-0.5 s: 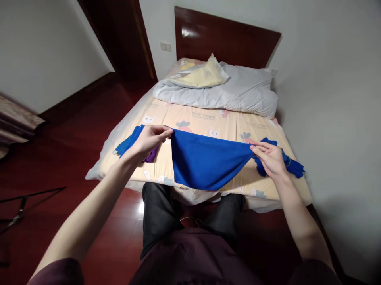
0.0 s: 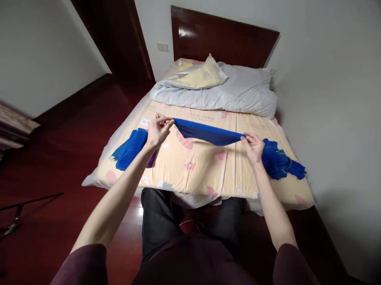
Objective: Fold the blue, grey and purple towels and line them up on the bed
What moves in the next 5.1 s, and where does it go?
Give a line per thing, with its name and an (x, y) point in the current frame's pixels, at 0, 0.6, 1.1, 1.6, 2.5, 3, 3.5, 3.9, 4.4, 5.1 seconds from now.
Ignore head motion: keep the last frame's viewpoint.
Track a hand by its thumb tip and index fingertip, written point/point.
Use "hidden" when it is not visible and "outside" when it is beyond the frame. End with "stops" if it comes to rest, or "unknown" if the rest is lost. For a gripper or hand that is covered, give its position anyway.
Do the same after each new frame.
blue towel: (207, 132) (201, 162) (201, 163) (199, 170) (199, 168) (198, 169) (199, 168) (199, 168) (199, 162) (199, 161)
left hand: (174, 120)/(173, 121) (179, 181)/(177, 181) (177, 181)/(175, 183) (179, 187)/(176, 191) (186, 151)/(181, 155) (184, 146)/(181, 147) (183, 144)/(181, 145) (185, 146)/(185, 145) (188, 139)/(187, 138) (200, 155)/(199, 149)
right hand: (241, 138)/(242, 135) (218, 183)/(219, 184) (219, 184)/(223, 185) (219, 189)/(222, 190) (214, 155)/(219, 156) (214, 150)/(215, 150) (216, 148)/(217, 149) (216, 148)/(215, 148) (214, 143)/(214, 142) (202, 157)/(203, 150)

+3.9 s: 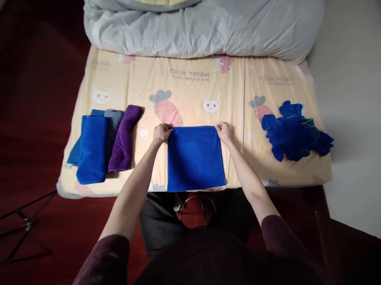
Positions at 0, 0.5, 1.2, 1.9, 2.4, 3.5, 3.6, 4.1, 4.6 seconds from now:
blue towel: (195, 158) (195, 151) (194, 151) (195, 151) (196, 156) (196, 159) (197, 159) (195, 165) (196, 170)
left hand: (172, 130)/(172, 128) (174, 119)/(171, 117) (195, 143)/(192, 132) (188, 137)/(181, 127) (179, 184)/(174, 171) (173, 181)/(172, 178) (173, 181)/(173, 181) (169, 184)/(166, 188) (169, 198)/(167, 186)
right hand: (216, 127)/(215, 126) (213, 121)/(212, 118) (198, 145)/(198, 134) (208, 134)/(212, 122) (215, 166)/(216, 155) (225, 179)/(225, 175) (224, 179)/(225, 178) (221, 184)/(222, 187) (220, 193)/(217, 189)

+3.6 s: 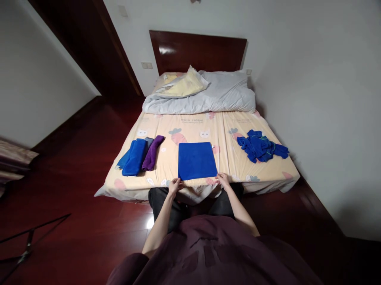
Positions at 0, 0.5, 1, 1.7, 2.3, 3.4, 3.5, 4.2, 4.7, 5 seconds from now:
right hand: (216, 175)/(217, 174) (214, 177)/(216, 181) (214, 182)/(212, 182) (215, 183)/(213, 181) (213, 174)/(214, 173) (214, 172)/(215, 174) stops

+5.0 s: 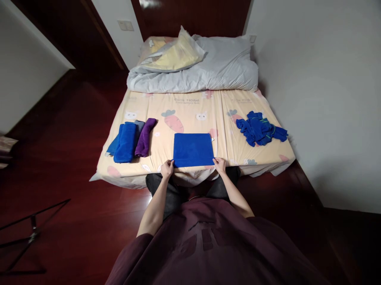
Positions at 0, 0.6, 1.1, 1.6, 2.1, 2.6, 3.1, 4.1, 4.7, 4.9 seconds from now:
left hand: (173, 160)/(173, 162) (174, 161)/(173, 162) (181, 165)/(182, 160) (181, 169)/(183, 159) (176, 165)/(183, 160) (176, 166)/(182, 161) (173, 168)/(178, 160) (174, 160)/(173, 162) stops
right hand: (212, 158)/(213, 160) (212, 159)/(213, 161) (205, 159)/(203, 156) (206, 166)/(203, 160) (211, 163)/(205, 158) (214, 165)/(206, 159) (214, 165)/(208, 160) (211, 156)/(214, 160) stops

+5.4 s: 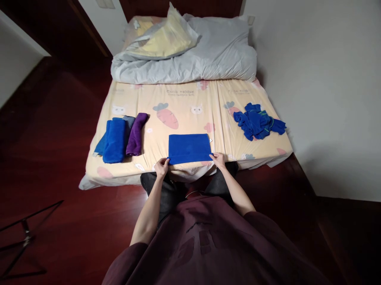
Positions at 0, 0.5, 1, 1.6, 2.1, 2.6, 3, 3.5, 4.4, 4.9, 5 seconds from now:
left hand: (169, 158)/(168, 159) (169, 159)/(168, 160) (179, 163)/(181, 156) (175, 164)/(182, 155) (171, 157)/(170, 154) (169, 155)/(170, 156) (168, 156)/(168, 155) (168, 157)/(168, 156) (168, 162)/(169, 157) (175, 162)/(181, 152) (174, 159)/(181, 152)
right hand: (209, 154)/(211, 156) (209, 154)/(212, 155) (202, 160)/(199, 156) (207, 159)/(200, 154) (208, 153)/(209, 150) (209, 150)/(209, 152) (209, 151)/(210, 152) (209, 152)/(210, 155) (212, 156)/(210, 153) (205, 158)/(200, 151) (206, 156)/(200, 150)

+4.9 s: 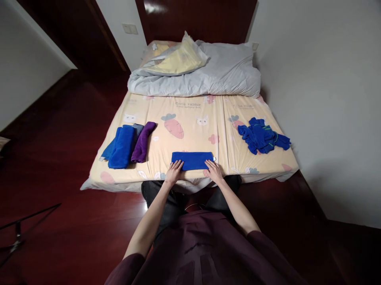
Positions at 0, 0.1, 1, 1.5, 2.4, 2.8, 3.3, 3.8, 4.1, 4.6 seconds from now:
blue towel: (193, 161) (192, 160) (193, 166) (193, 167) (193, 167) (193, 167) (193, 166) (190, 166) (193, 165) (182, 159)
left hand: (178, 172)/(184, 162) (177, 169)/(184, 162) (175, 168)/(174, 165) (172, 166)/(171, 165) (173, 165)/(171, 163) (188, 167)/(187, 158) (184, 165)/(183, 159) (188, 176)/(187, 175) (190, 166)/(187, 171) (175, 152)/(175, 153)
right hand: (208, 169)/(204, 162) (210, 167)/(204, 161) (210, 167)/(210, 165) (211, 163)/(213, 166) (212, 164)/(213, 164) (198, 165)/(196, 159) (201, 166)/(200, 159) (202, 165)/(200, 161) (202, 168)/(200, 160) unknown

